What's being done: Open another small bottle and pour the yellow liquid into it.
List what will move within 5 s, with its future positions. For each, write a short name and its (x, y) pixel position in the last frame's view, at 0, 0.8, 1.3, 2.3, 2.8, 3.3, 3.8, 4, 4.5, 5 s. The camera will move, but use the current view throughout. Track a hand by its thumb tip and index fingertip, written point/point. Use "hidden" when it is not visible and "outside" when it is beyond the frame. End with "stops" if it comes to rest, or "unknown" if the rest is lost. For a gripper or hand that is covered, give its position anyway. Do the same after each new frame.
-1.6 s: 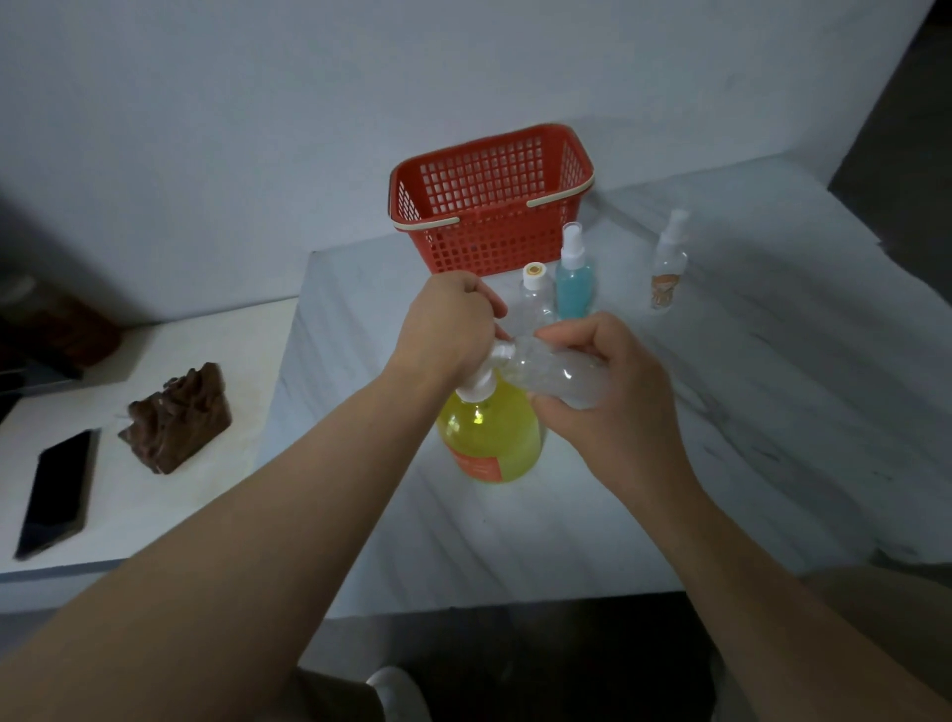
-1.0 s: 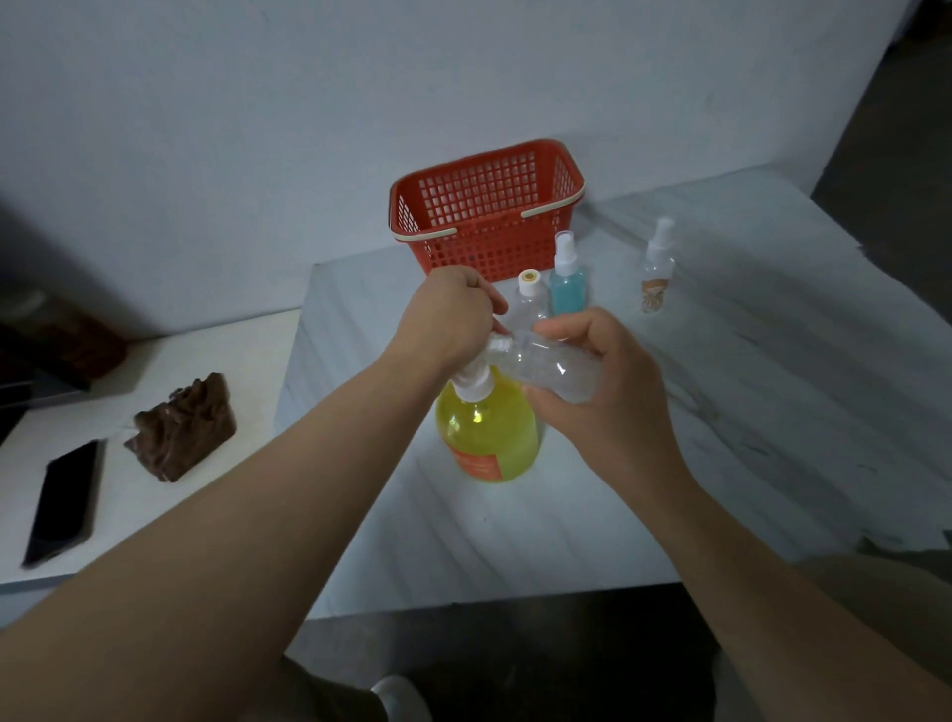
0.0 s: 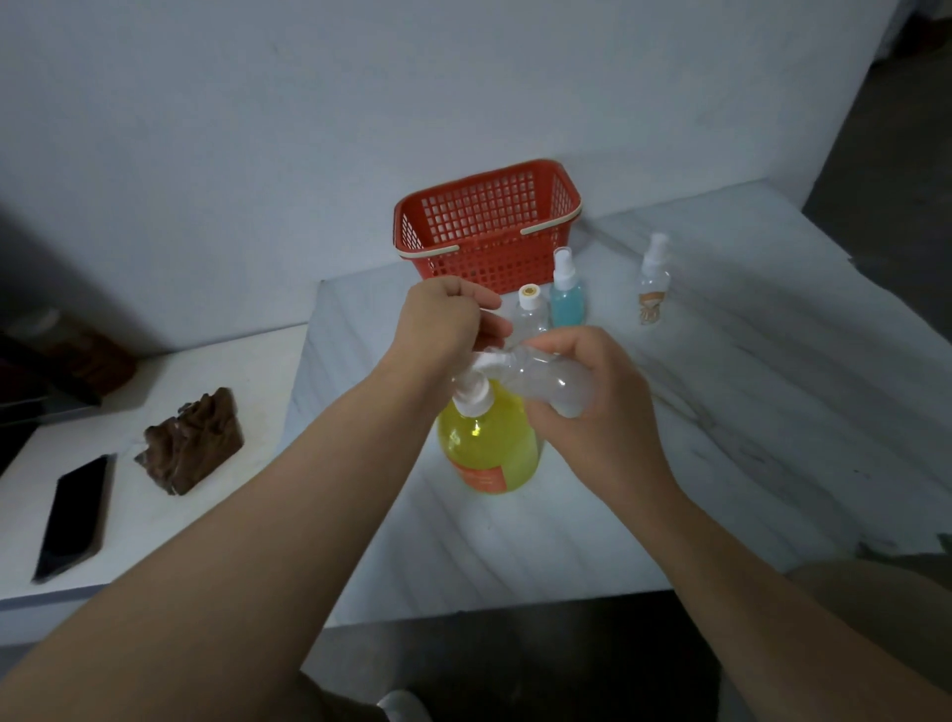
left hand: (464, 321)/(493, 305) (461, 347)/(502, 337) (470, 332)/(509, 324) (468, 343)/(510, 333) (469, 343)/(513, 340) (465, 348)/(510, 340) (470, 334)/(510, 328) (469, 340)/(511, 339) (465, 348)/(507, 340) (474, 337)/(512, 332)
right hand: (525, 394)/(533, 354) (518, 396)/(517, 355) (518, 391)/(517, 351) (523, 401)/(519, 354) (515, 399)/(517, 356) (507, 393)/(513, 345) (507, 395)/(515, 349) (509, 398)/(519, 359) stops

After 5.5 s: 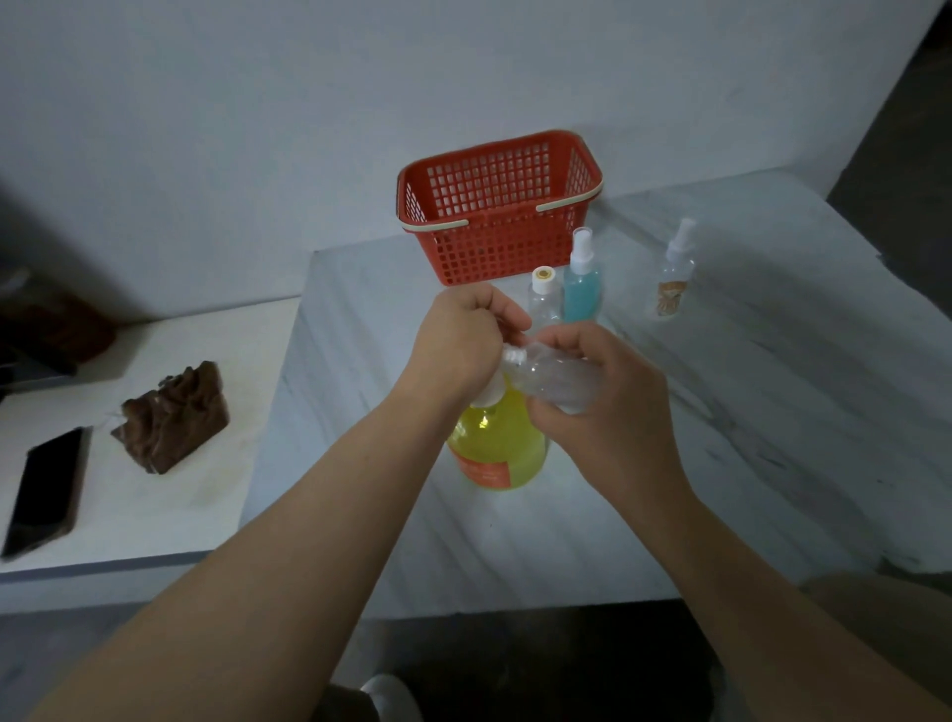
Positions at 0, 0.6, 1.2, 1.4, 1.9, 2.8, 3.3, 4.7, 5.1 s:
left hand: (476, 331)/(522, 328) (483, 314)/(508, 296) (471, 339)/(521, 321) (474, 340)/(523, 321) (476, 337)/(524, 313) (477, 342)/(527, 319) (479, 346)/(531, 325) (477, 345)/(523, 321) (477, 342)/(524, 330)

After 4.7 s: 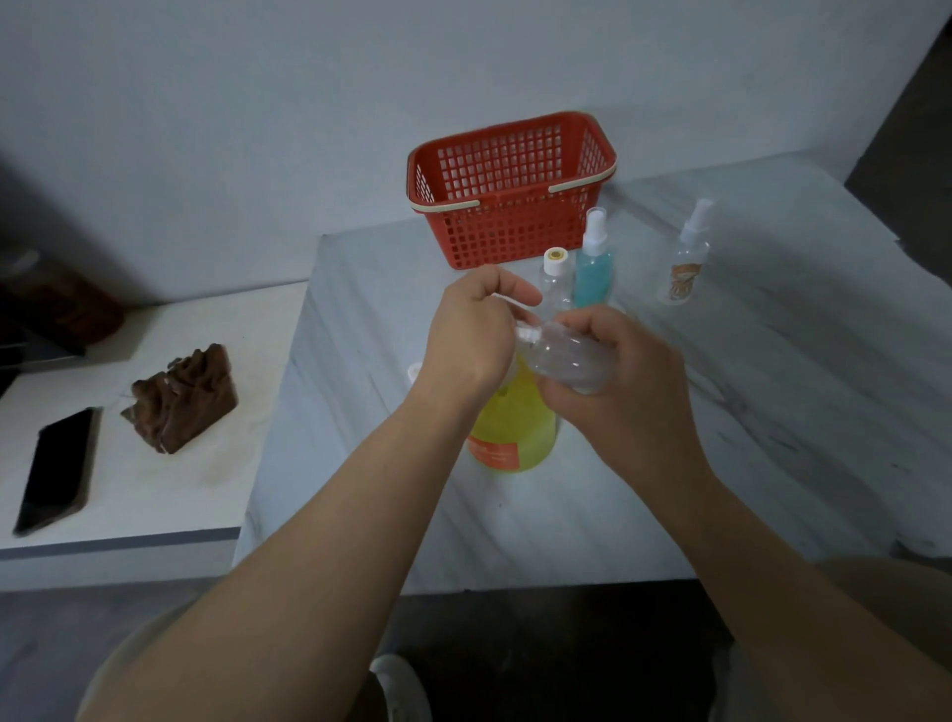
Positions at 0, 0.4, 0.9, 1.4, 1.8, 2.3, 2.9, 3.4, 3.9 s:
left hand: (489, 322)/(536, 298) (489, 319)/(538, 306) (493, 308)/(539, 299) (492, 327)/(541, 313) (498, 302)/(541, 299) (493, 323)/(543, 309) (492, 323)/(542, 312) (496, 320)/(547, 303) (495, 329)/(545, 314)

